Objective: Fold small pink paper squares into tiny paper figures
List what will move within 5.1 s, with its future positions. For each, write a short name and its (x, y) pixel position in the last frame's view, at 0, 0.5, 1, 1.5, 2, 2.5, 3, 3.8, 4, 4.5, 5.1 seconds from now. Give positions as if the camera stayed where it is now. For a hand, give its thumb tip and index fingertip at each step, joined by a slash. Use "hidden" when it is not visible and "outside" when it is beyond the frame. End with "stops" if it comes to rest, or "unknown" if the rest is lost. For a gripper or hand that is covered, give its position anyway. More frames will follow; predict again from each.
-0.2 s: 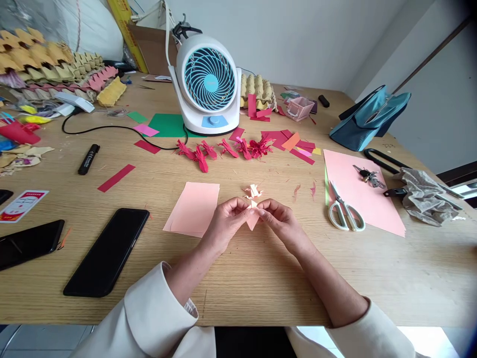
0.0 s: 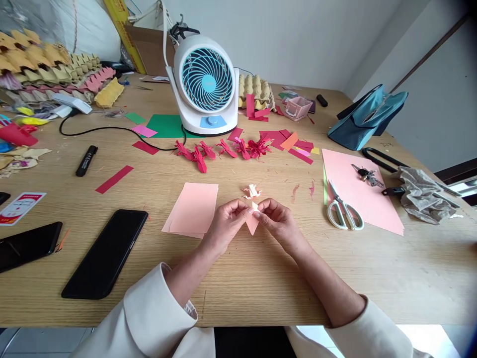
left hand: (257, 207)/(253, 215) (255, 209)/(251, 214) (253, 205)/(250, 213) (251, 207)/(256, 205) (249, 210)/(257, 209) (256, 213)/(259, 216) (258, 218)/(261, 219) (253, 212)/(253, 212) (253, 212)/(255, 212) (257, 215)/(253, 217) (254, 215)/(249, 216)
right hand: (255, 213)/(258, 214) (250, 215)/(253, 220) (250, 215)/(250, 220) (255, 210)/(252, 221) (256, 210)/(252, 224) (255, 212)/(251, 223) (255, 215)/(254, 226) (256, 212)/(253, 221) stops

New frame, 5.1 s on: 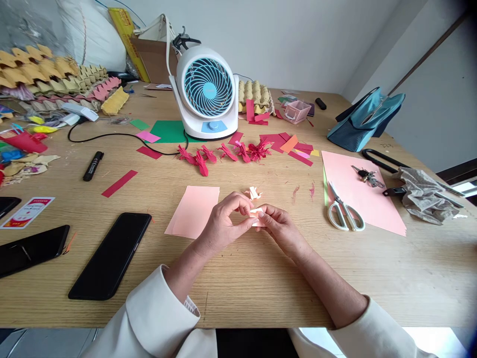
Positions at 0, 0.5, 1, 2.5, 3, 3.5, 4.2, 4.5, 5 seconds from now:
left hand: (254, 216)/(249, 217) (254, 214)/(254, 213) (254, 214)/(254, 213) (255, 212)/(254, 214) (258, 215)/(257, 212) (254, 213)/(255, 214) (253, 210)/(248, 216) (251, 208)/(245, 214) (247, 209)/(242, 216)

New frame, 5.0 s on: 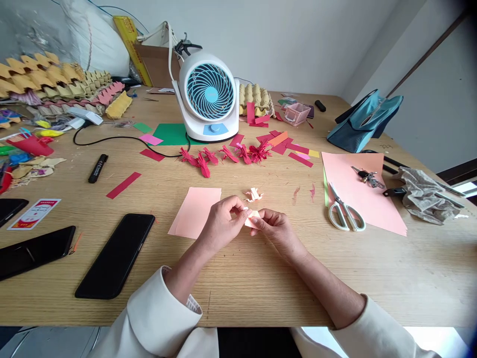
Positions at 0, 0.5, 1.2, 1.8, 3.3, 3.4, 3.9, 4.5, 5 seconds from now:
partly folded pink origami paper: (252, 218) (251, 218) (253, 212) (255, 213) (252, 215) (252, 215) (251, 214) (255, 212) (249, 206)
left hand: (249, 209)/(244, 216) (248, 211)/(243, 219) (260, 214)/(252, 217) (257, 213)/(251, 218) (258, 213)/(251, 221) (256, 212)/(253, 221) (249, 202)/(255, 212) (257, 212)/(254, 216) (249, 205)/(243, 214)

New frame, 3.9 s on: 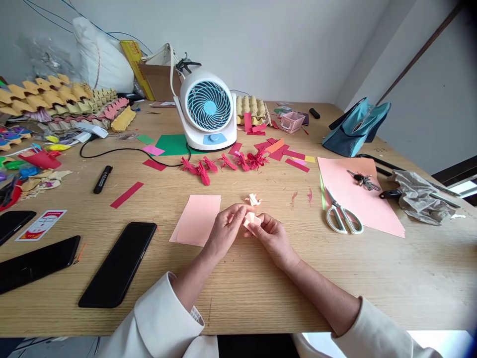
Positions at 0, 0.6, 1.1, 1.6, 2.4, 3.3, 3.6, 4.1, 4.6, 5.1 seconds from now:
partly folded pink origami paper: (250, 219) (253, 217) (248, 212) (249, 212) (253, 223) (252, 215) (254, 220) (253, 220) (255, 224) (251, 229)
left hand: (247, 208)/(253, 217) (256, 217)/(253, 221) (247, 211)/(242, 219) (249, 211)/(244, 220) (256, 217)/(254, 216) (257, 220)/(255, 221) (254, 218)/(257, 214) (251, 214)/(251, 215) (251, 224)/(253, 212) (257, 220)/(250, 220)
right hand: (249, 223)/(255, 229) (251, 222)/(255, 228) (249, 222)/(250, 231) (249, 221)/(255, 232) (258, 220)/(252, 216) (258, 215)/(259, 221) (260, 213)/(259, 217) (259, 216)/(257, 213) (260, 215)/(259, 214) (255, 222)/(255, 224)

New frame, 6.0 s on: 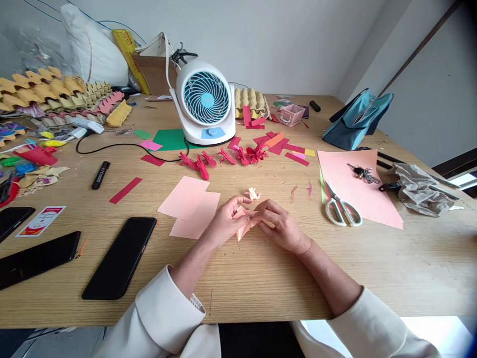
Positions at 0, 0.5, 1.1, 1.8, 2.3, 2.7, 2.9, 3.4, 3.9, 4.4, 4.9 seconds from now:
partly folded pink origami paper: (246, 224) (247, 222) (249, 222) (250, 216) stops
left hand: (255, 214)/(252, 204) (249, 221)/(254, 205) (259, 219)/(260, 213) (245, 219)/(253, 214) (246, 219)/(256, 216) (248, 220)/(254, 219) (249, 217)/(252, 219) (257, 217)/(253, 218) (255, 217)/(255, 220) (259, 219)/(257, 222) (259, 214)/(261, 215)
right hand: (259, 222)/(251, 223) (260, 220)/(253, 223) (259, 219)/(258, 221) (264, 218)/(260, 220) (263, 217)/(262, 222) (268, 218)/(263, 222) (269, 215)/(261, 218) (259, 214)/(258, 214) (261, 212)/(259, 216) (261, 213)/(260, 216) (266, 204)/(259, 202)

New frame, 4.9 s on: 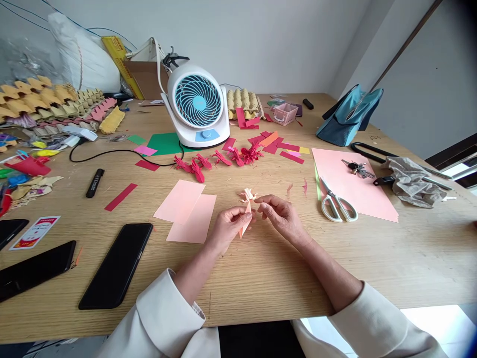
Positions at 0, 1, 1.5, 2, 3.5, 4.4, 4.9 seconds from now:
partly folded pink origami paper: (246, 219) (244, 221) (243, 225) (246, 230) (245, 216) stops
left hand: (254, 214)/(256, 215) (253, 214)/(248, 218) (252, 221)/(247, 223) (252, 222)/(249, 223) (253, 214)/(249, 220) stops
right hand: (261, 204)/(255, 203) (252, 219)/(252, 219) (251, 225)/(253, 225) (251, 225)/(253, 225) (254, 215)/(255, 219) stops

